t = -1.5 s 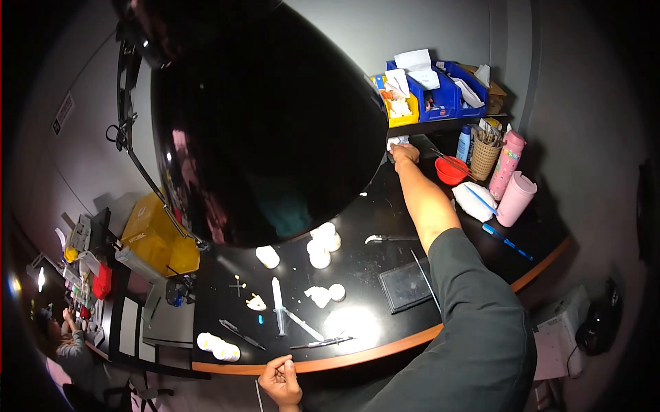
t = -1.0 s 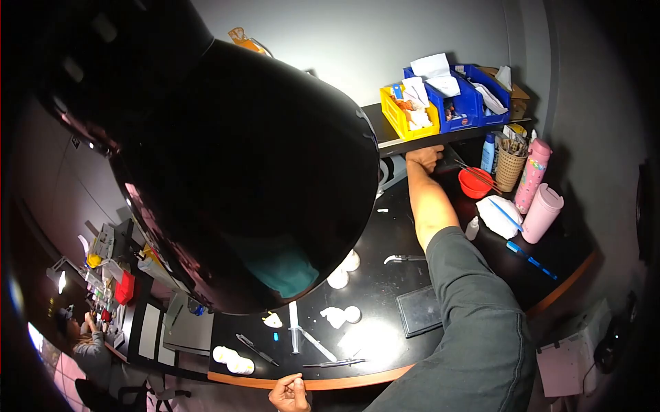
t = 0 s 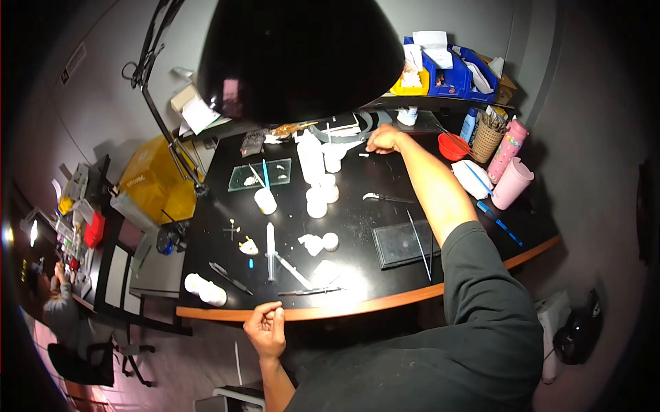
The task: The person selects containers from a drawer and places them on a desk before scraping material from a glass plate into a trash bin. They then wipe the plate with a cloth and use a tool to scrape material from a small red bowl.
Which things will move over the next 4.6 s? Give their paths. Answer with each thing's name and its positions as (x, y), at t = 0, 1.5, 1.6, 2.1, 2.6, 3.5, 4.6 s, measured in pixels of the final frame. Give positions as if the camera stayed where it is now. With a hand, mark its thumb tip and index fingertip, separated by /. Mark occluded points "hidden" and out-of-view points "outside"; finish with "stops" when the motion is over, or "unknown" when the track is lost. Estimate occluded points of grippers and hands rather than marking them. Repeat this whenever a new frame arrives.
small white scrap: hidden (284, 326) (276, 324) (269, 327) (255, 327) (257, 329) (251, 336)
small white cup with a brush: (332, 159) (332, 159) (332, 159) (336, 156) (460, 124) hidden hidden
left hand: (280, 310)/(280, 306) (282, 330)/(280, 326) (275, 328)/(273, 324) (266, 331)/(265, 328) (253, 326)/(253, 324) (255, 330)/(252, 327) (246, 337)/(245, 332)
right hand: (367, 148)/(369, 146) (373, 158)/(373, 150) (360, 157)/(361, 141) (336, 157)/(344, 135) (459, 121)/(466, 115) (462, 127)/(468, 123) (377, 135)/(384, 130)

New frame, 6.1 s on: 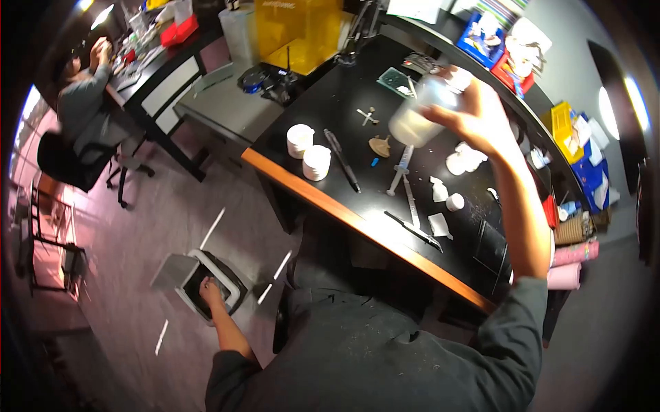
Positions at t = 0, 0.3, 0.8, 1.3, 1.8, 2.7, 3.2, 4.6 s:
large translucent squeeze bottle: (425, 111) (337, 93) (340, 107) stops
bunch of small dental burs: (368, 116) (368, 116) (368, 116) (367, 119) (387, 82) hidden hidden hidden
pair of thin brushes: (512, 261) (512, 261) (512, 261) (512, 261) (512, 261) (512, 261) (509, 271) (528, 292)
left hand: (212, 278)/(208, 276) (240, 262)/(236, 255) (261, 233)/(259, 223) (276, 252)/(274, 243) (347, 263)/(333, 236) (342, 262)/(331, 238) (406, 305)/(414, 287) (439, 326)/(448, 312)
right hand: (427, 112)/(433, 79) (328, 95)/(346, 72) (378, 99)/(367, 84) (380, 118)/(375, 113) (397, 83)/(398, 77) (533, 209)/(535, 209) (508, 271)/(516, 276) (524, 309)/(527, 307)

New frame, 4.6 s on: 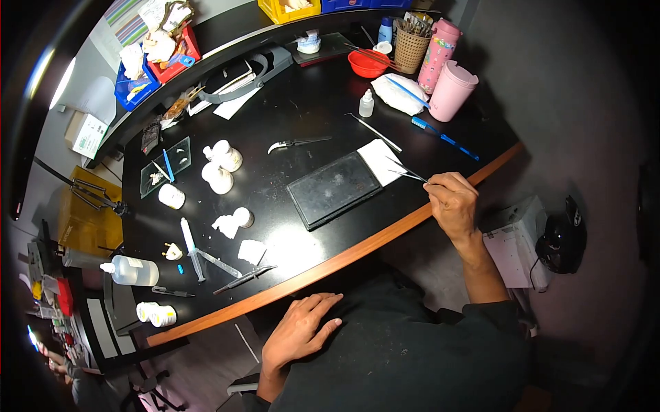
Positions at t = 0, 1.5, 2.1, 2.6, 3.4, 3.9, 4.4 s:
pair of thin brushes: (410, 173) (358, 216) (417, 166) (412, 171) (357, 142) (398, 164) (335, 178)
flat black palette case with white tray: (340, 186) (340, 186) (340, 186) (340, 186) (345, 181) (343, 183) (318, 192)
left hand: (341, 321)/(340, 297) (369, 224)/(385, 228) (373, 251)/(377, 243) (372, 258)/(375, 249) (335, 219)/(323, 163) (370, 197)/(357, 159) (349, 187)/(351, 198)
right hand: (432, 188)/(430, 185) (358, 206)/(361, 210) (409, 163)/(414, 164) (413, 170)/(416, 168) (371, 134)/(373, 140) (391, 131)/(381, 138) (347, 152)/(333, 154)

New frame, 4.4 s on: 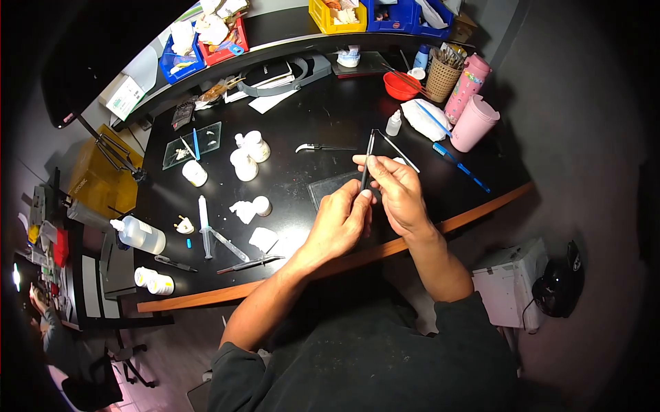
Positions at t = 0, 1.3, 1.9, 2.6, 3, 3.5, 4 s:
pair of thin brushes: (366, 173) (345, 149) (291, 85) (319, 73) (318, 76) (316, 76) hidden
flat black palette case with white tray: (340, 193) (355, 171) (302, 112) (318, 95) (315, 100) (313, 102) (320, 101)
left hand: (369, 193)/(369, 204) (338, 200)/(327, 161) (287, 140)/(272, 105) (314, 108)/(306, 87) (311, 112)/(305, 92) (313, 84)/(301, 88) (320, 99)/(306, 97)
right hand: (373, 161)/(359, 161) (414, 142)/(419, 142) (354, 112)/(361, 107) (361, 149)/(365, 145) (359, 151)/(364, 147) (360, 153)/(362, 149) (360, 157)/(360, 153)

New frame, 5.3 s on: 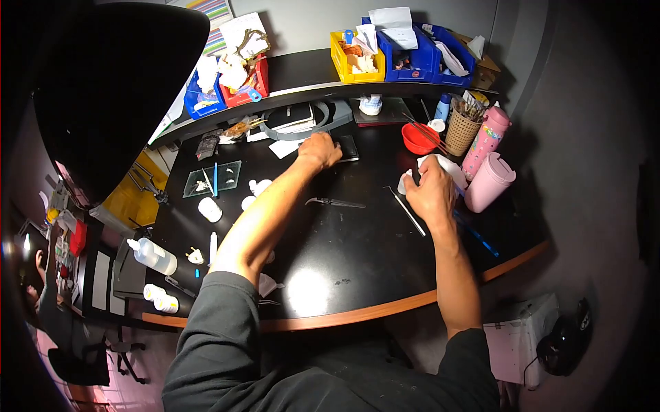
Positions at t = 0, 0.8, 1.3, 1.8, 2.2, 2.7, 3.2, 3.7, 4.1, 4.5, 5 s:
small dropper bottle: (405, 182) (376, 143) stops
bunch of small white jars: (256, 194) (256, 194) (256, 194) (254, 200) (265, 174) stops
blue and white spatula pair: (213, 180) (213, 180) (213, 180) (213, 180) (213, 180) (213, 180) (212, 179) (209, 175) (246, 218) stops
left hand: (339, 148)/(324, 144) (222, 355)/(213, 340) (195, 331)/(192, 331) (211, 321)/(205, 328) (210, 318)/(205, 326) (209, 317)/(203, 325) (207, 315)/(202, 323) (205, 314)/(201, 324) (206, 316)/(201, 325) (205, 314)/(201, 324) (208, 311)/(204, 320)
right hand: (406, 179)/(419, 170) (373, 151)/(384, 130) (336, 200)/(337, 190) (237, 218)/(239, 177) (253, 181)/(259, 162) (243, 168)/(259, 146) (212, 181)/(222, 168) (213, 186)/(219, 177) (249, 218)/(255, 210) (208, 179)/(207, 175) (203, 180)/(204, 176)

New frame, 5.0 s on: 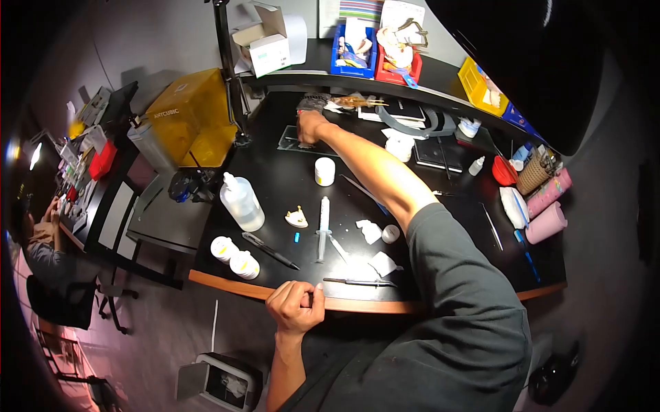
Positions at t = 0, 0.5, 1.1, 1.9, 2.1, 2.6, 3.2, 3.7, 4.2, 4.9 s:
blue and white spatula pair: (366, 193) (366, 193) (366, 193) (366, 193) (366, 193) (366, 193) (366, 193) (381, 212) hidden hidden
rectangular glass plate: (309, 142) (309, 142) (309, 142) (315, 136) (318, 132) (354, 203) (329, 366) (246, 397) (234, 409) (222, 402)
left hand: (316, 284)/(311, 295) (314, 286)/(309, 297) (316, 289)/(310, 299) (315, 286)/(310, 297) (317, 287)/(312, 297) (303, 304)/(309, 295) (285, 387)/(301, 363) outside/(226, 403) outside outside/(222, 408)
right hand: (303, 137)/(304, 134) (419, 117)/(416, 118) (360, 152)/(356, 132) (336, 153)/(342, 127) (342, 151)/(348, 123) (415, 223)/(382, 171) (387, 349)/(352, 312) (370, 230)/(360, 222) (273, 315)/(260, 315) (228, 400)/(223, 401)

